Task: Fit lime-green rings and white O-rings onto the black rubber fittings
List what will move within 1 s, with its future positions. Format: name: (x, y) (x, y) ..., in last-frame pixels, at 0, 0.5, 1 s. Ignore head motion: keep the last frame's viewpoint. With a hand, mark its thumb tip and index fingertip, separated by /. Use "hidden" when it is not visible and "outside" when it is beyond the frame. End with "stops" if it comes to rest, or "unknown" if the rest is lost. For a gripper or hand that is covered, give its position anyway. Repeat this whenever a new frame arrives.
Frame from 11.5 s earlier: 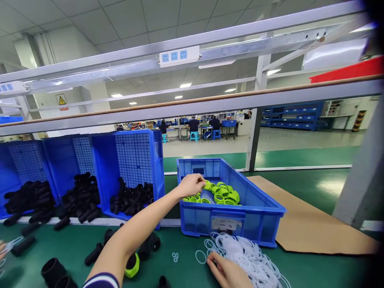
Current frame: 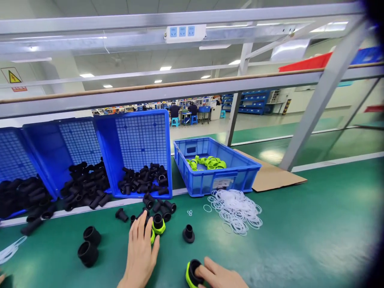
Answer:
lime-green ring nut: hidden (225, 273) (278, 215)
black rubber fitting: hidden (232, 264) (285, 211)
left hand: (153, 232)/(154, 218) (156, 227)/(157, 214) (137, 237)/(134, 221)

